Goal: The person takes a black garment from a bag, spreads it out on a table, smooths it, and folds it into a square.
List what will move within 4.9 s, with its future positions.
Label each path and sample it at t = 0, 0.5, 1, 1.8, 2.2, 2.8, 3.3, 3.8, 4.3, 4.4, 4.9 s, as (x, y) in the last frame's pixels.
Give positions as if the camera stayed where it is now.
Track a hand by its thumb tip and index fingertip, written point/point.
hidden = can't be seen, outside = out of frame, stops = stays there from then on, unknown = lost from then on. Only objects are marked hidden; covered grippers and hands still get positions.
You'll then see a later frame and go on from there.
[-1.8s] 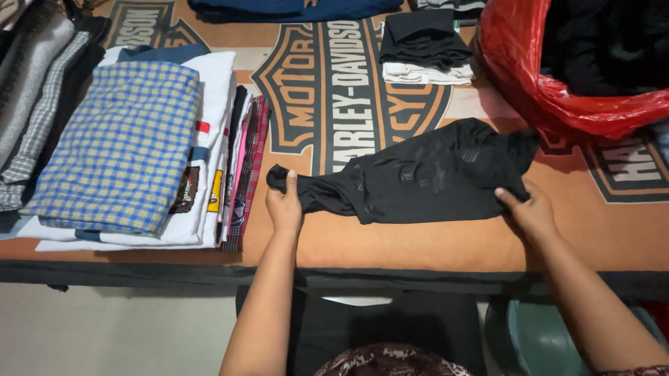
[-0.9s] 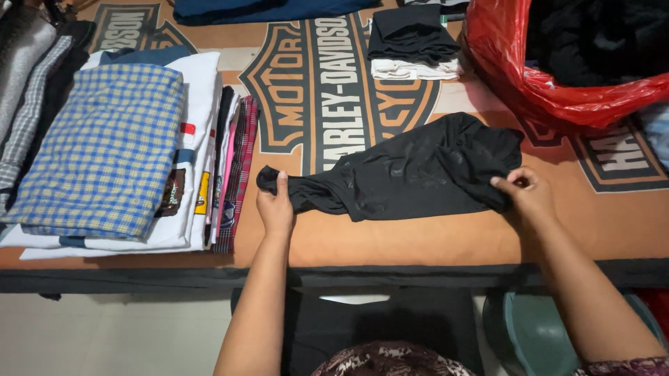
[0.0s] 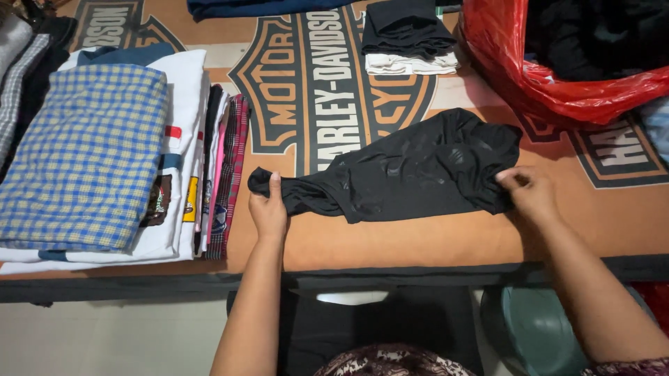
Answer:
black sleeveless shirt: (406, 172) (405, 173) (419, 173) (429, 174) (430, 172) (430, 169) (425, 172) (444, 158) (448, 179) (424, 200) (402, 199)
left hand: (275, 175)/(279, 185) (274, 174)/(278, 179) (335, 207)/(327, 197) (356, 219)/(345, 205) (357, 218)/(345, 200) (327, 193)/(314, 187) (313, 185)/(315, 178) (327, 179)/(325, 171) (314, 158)/(310, 154) (293, 169)/(294, 168) (266, 189)/(272, 195)
right hand: (498, 177)/(498, 177) (499, 180)/(505, 181) (523, 180)/(536, 197) (556, 176)/(571, 162) (547, 186)/(553, 178) (558, 173)/(551, 170) (523, 198)/(521, 179) (623, 128)/(599, 141) (585, 102)/(592, 102) (554, 124)/(562, 123) (468, 174)/(490, 139)

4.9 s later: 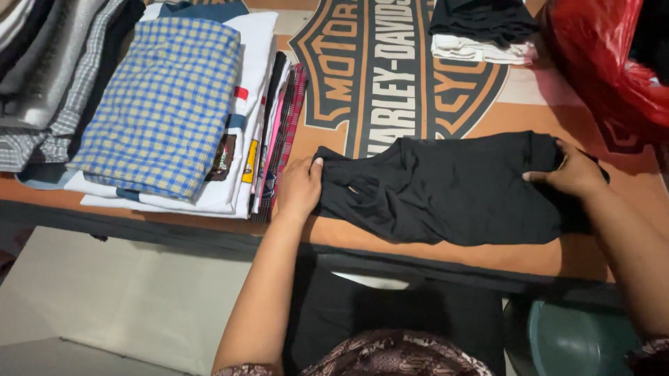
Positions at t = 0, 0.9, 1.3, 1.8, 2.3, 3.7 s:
black sleeveless shirt: (452, 190) (436, 128) (442, 126) (430, 145) stops
left hand: (317, 159)/(320, 167) (337, 187)/(305, 174) (309, 163)/(291, 154) (312, 178)/(298, 167) (322, 179)/(301, 165) (399, 197)/(393, 177)
right hand: (527, 174)/(558, 141) (576, 159)/(586, 158) (656, 123)/(652, 128) (573, 172)/(587, 168) (627, 183)/(623, 187) (598, 174)/(599, 176)

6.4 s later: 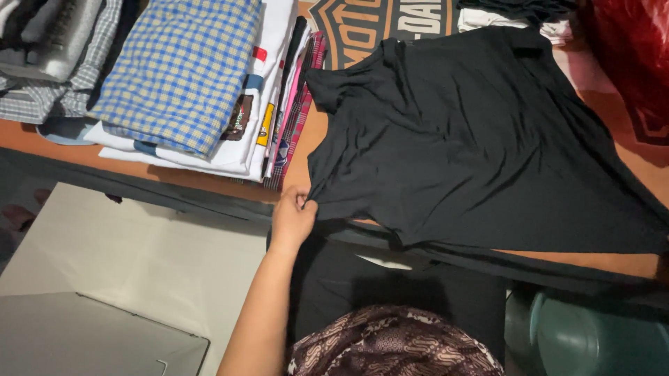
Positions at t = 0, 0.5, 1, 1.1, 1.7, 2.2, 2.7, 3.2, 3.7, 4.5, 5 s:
black sleeveless shirt: (460, 146) (459, 149) (462, 156) (457, 156) (452, 157) (440, 162) (436, 152) (460, 152) (469, 148) (467, 154) (466, 156)
left hand: (311, 204)/(308, 197) (304, 193)/(286, 187) (302, 207)/(294, 202) (319, 202)/(317, 193) (345, 147)/(335, 133) (349, 92)/(337, 69) (346, 68)/(335, 57) (389, 54)/(386, 53) (407, 132)/(399, 101) (383, 152)/(355, 123) (404, 172)/(377, 135)

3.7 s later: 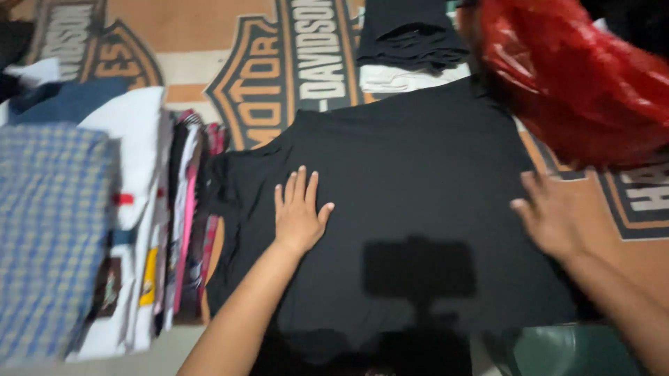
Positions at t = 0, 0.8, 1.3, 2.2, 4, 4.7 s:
black sleeveless shirt: (397, 209) (395, 220) (394, 222) (391, 226) (377, 217) (382, 196)
left hand: (331, 205)/(315, 174) (306, 240)/(272, 209) (330, 261)/(296, 221) (332, 261)/(296, 217) (232, 360)/(235, 331) (217, 289)/(207, 282)
right hand: (516, 203)/(524, 174) (512, 255)/(518, 221) (464, 216)/(477, 185) (479, 239)/(491, 204) (607, 292)/(614, 268) (589, 170)/(591, 175)

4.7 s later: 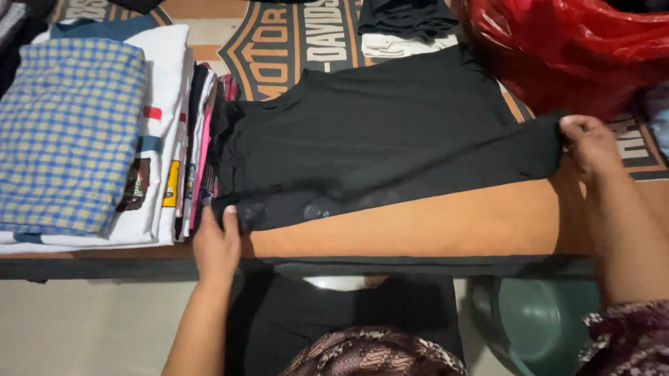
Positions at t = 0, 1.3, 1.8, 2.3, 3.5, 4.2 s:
black sleeveless shirt: (382, 138) (372, 140) (391, 165) stops
left hand: (230, 214)/(220, 211) (220, 226)/(210, 210) (241, 240)/(232, 219) (255, 229)/(238, 211) (358, 194)/(349, 191) (358, 194)/(351, 186)
right hand: (563, 122)/(566, 128) (524, 160)/(532, 165) unknown

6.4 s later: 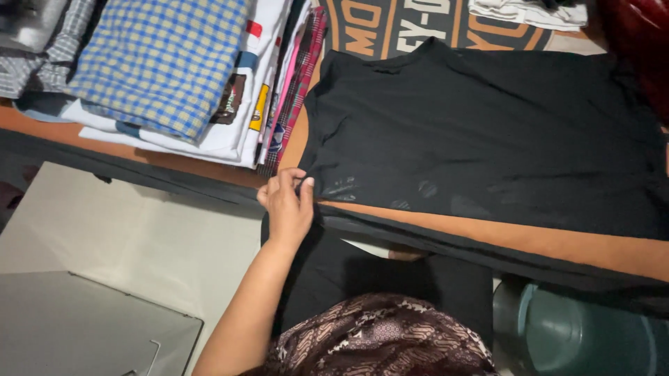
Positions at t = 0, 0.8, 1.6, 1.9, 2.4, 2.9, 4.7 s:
black sleeveless shirt: (476, 138) (473, 138) (468, 136) (469, 135) (474, 138) (470, 138) (455, 145)
left hand: (310, 183)/(302, 179) (401, 179)/(403, 163) (436, 172)/(430, 154) (431, 182)/(442, 162) (418, 204)/(442, 178) (418, 214)/(442, 175) (297, 193)/(284, 184)

